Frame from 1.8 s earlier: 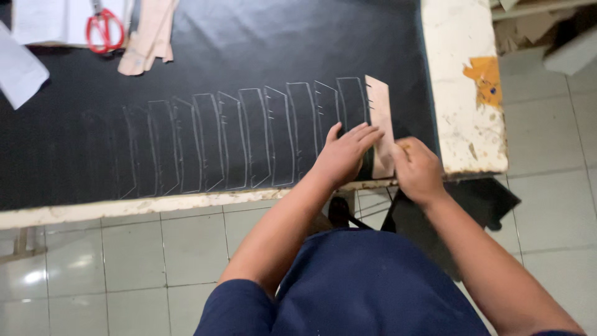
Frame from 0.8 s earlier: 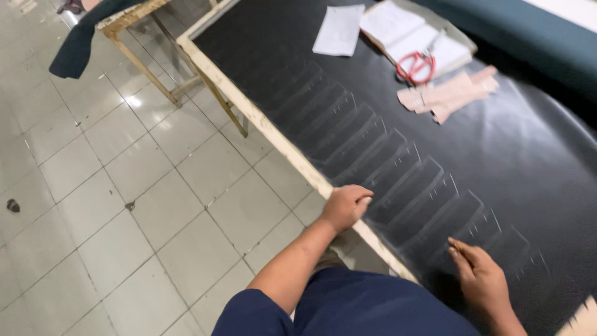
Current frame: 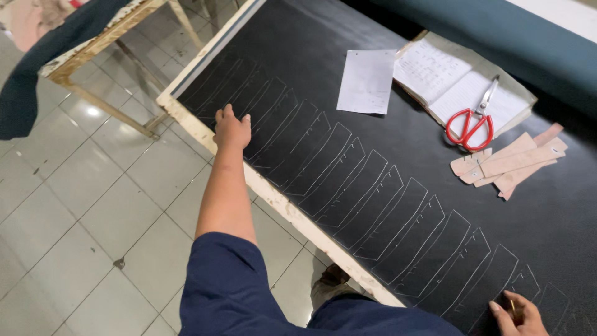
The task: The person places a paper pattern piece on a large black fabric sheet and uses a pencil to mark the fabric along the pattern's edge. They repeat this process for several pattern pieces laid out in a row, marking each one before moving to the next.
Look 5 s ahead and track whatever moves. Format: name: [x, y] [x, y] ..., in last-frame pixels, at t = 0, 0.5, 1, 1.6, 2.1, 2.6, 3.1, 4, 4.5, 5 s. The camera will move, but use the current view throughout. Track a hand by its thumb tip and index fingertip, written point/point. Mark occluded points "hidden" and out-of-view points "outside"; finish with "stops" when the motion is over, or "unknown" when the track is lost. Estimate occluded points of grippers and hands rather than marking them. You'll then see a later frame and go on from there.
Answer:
thin yellow marking pencil: [512, 305] outside outside outside outside outside outside outside outside outside
left hand: [248, 115]/[226, 102] [296, 127]/[292, 112] [337, 159]/[335, 143] [375, 196]/[378, 179] [416, 240]/[425, 223] [469, 306]/[482, 288] [490, 335]/[502, 315] stops
right hand: [491, 294]/[512, 290] [508, 327]/[526, 326] outside outside outside outside outside outside outside outside

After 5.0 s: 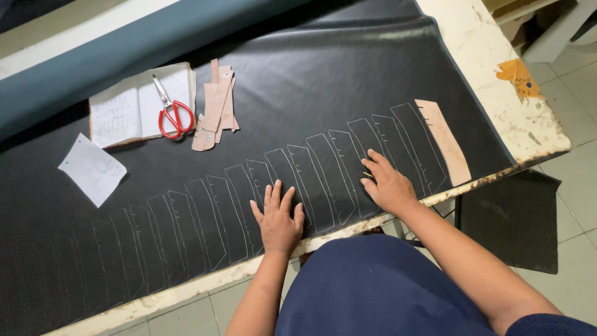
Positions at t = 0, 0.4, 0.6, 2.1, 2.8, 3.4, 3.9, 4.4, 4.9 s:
notched beige paper pattern piece: [446, 142] [446, 142] [446, 142] [446, 142] [490, 90] [468, 130] stops
thin yellow marking pencil: [368, 175] [369, 175] [368, 176] [410, 150] [518, 95] [496, 119] hidden hidden hidden
left hand: [300, 206]/[292, 188] [300, 207]/[292, 189] [299, 206]/[291, 189] [301, 204]/[294, 187] [351, 189]/[348, 171] [476, 169]/[476, 138] [489, 164]/[477, 131] stops
right hand: [364, 182]/[365, 161] [363, 183]/[365, 162] [363, 182]/[364, 162] [405, 154]/[408, 136] [519, 101]/[514, 95] [480, 129]/[488, 117] [499, 161]/[496, 142] stops

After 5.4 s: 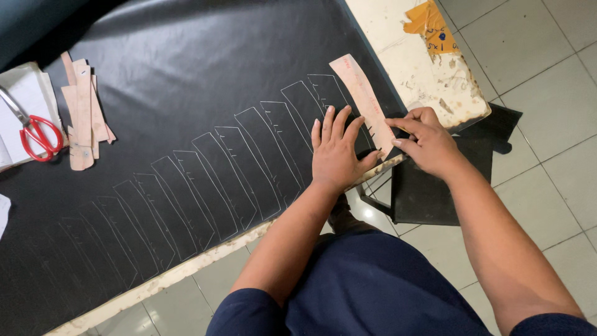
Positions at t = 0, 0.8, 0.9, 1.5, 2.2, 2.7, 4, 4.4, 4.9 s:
thin yellow marking pencil: hidden hidden hidden hidden [370, 112] hidden [364, 47] [378, 86] [413, 140]
left hand: [380, 154]/[362, 118] [378, 155]/[369, 125] [378, 155]/[369, 125] [379, 157]/[369, 124] [391, 156]/[376, 132] [379, 154]/[379, 125] [385, 138]/[380, 127] [377, 154]/[378, 126] [376, 156]/[374, 127]
right hand: [396, 144]/[389, 123] [395, 146]/[388, 123] [396, 146]/[388, 124] [394, 136]/[389, 122] [363, 118]/[365, 118] [344, 94]/[349, 88] [359, 45]/[359, 45] [382, 83]/[382, 85] [408, 141]/[409, 138]

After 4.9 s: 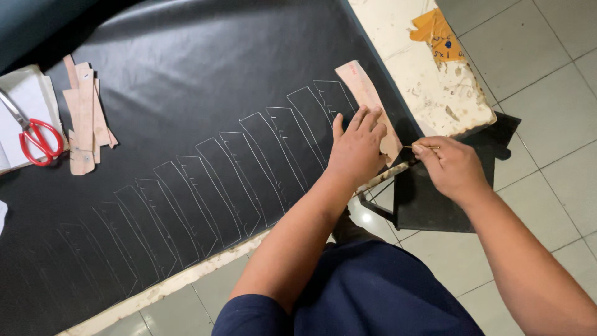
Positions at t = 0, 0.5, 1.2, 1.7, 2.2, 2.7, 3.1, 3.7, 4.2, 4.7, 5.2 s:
notched beige paper pattern piece: [372, 108] [373, 109] [373, 108] [374, 107] [373, 107] [372, 110] [297, 204] [211, 221] [207, 220] [192, 230] [189, 232]
thin yellow marking pencil: [422, 147] [410, 172] [403, 158] [397, 142] [392, 136] hidden hidden hidden [368, 86] [381, 81] [378, 87]
left hand: [384, 162]/[382, 133] [378, 149]/[381, 140] [366, 140]/[381, 135] [361, 133]/[377, 125] [362, 131]/[379, 119] [338, 157]/[360, 135] [278, 211]/[265, 185] [189, 230]/[205, 229] [187, 228]/[202, 228] [176, 243]/[172, 223] [175, 244]/[172, 225]
right hand: [417, 147]/[418, 144] [402, 174]/[402, 168] [397, 159]/[398, 154] [391, 142]/[392, 139] [386, 136]/[386, 133] [382, 154]/[400, 131] [338, 199]/[340, 194] [338, 162]/[333, 158] [358, 81]/[355, 80] [362, 78]/[366, 72] [358, 82]/[361, 78]

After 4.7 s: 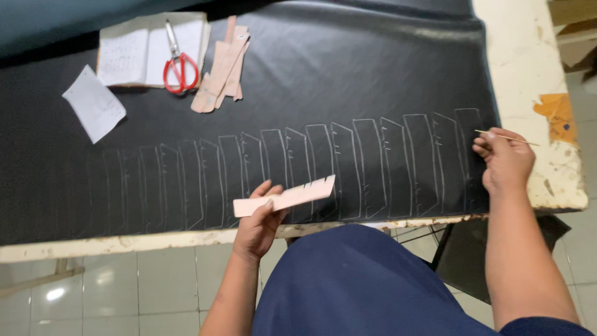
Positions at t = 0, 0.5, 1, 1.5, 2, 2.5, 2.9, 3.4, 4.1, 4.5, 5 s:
notched beige paper pattern piece: [285, 198] [288, 197] [280, 231] [252, 226] [180, 248] [153, 229] [136, 217] [165, 217] [164, 217] [152, 220] [145, 213]
thin yellow marking pencil: [506, 137] [502, 141] [496, 138] [449, 143] [401, 152] [393, 151] [386, 129] [376, 127] [386, 138] [370, 212] [357, 231]
left hand: [269, 203]/[269, 185] [274, 202]/[275, 186] [258, 219]/[267, 220] [210, 223]/[227, 222] [168, 264]/[177, 237] outside [123, 200]/[132, 193] [149, 202]/[153, 202] [148, 203]/[153, 203] [141, 203]/[147, 202] [137, 198]/[143, 195]
right hand: [489, 128]/[494, 125] [485, 130]/[488, 128] [497, 124]/[492, 127] [459, 154]/[450, 143] [399, 165]/[402, 149] [389, 163]/[396, 149] [372, 124]/[371, 124] [366, 126]/[367, 122] [374, 135]/[375, 134] [359, 205]/[364, 205] [346, 225]/[351, 224]

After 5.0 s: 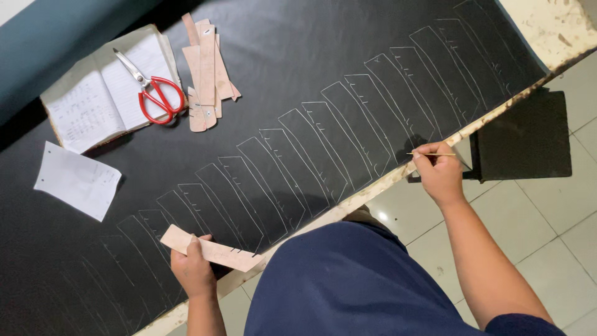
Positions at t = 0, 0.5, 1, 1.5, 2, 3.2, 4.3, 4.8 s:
notched beige paper pattern piece: [209, 250] [209, 251] [208, 248] [208, 249] [209, 252] [207, 250] [118, 253] [118, 254]
thin yellow marking pencil: [432, 154] [437, 145] [354, 79] [355, 80] [386, 177] [305, 108] [336, 215] [337, 216]
left hand: [193, 239]/[195, 234] [192, 240]/[194, 233] [191, 238]/[194, 232] [190, 238]/[192, 232] [191, 240]/[193, 234] [188, 240]/[191, 234] [137, 250]/[106, 250] [138, 251]/[108, 251]
right hand: [418, 154]/[421, 152] [421, 144]/[424, 141] [339, 82]/[343, 82] [343, 80]/[346, 80] [371, 181]/[374, 178] [292, 109]/[297, 108] [321, 214]/[327, 211] [324, 214]/[329, 213]

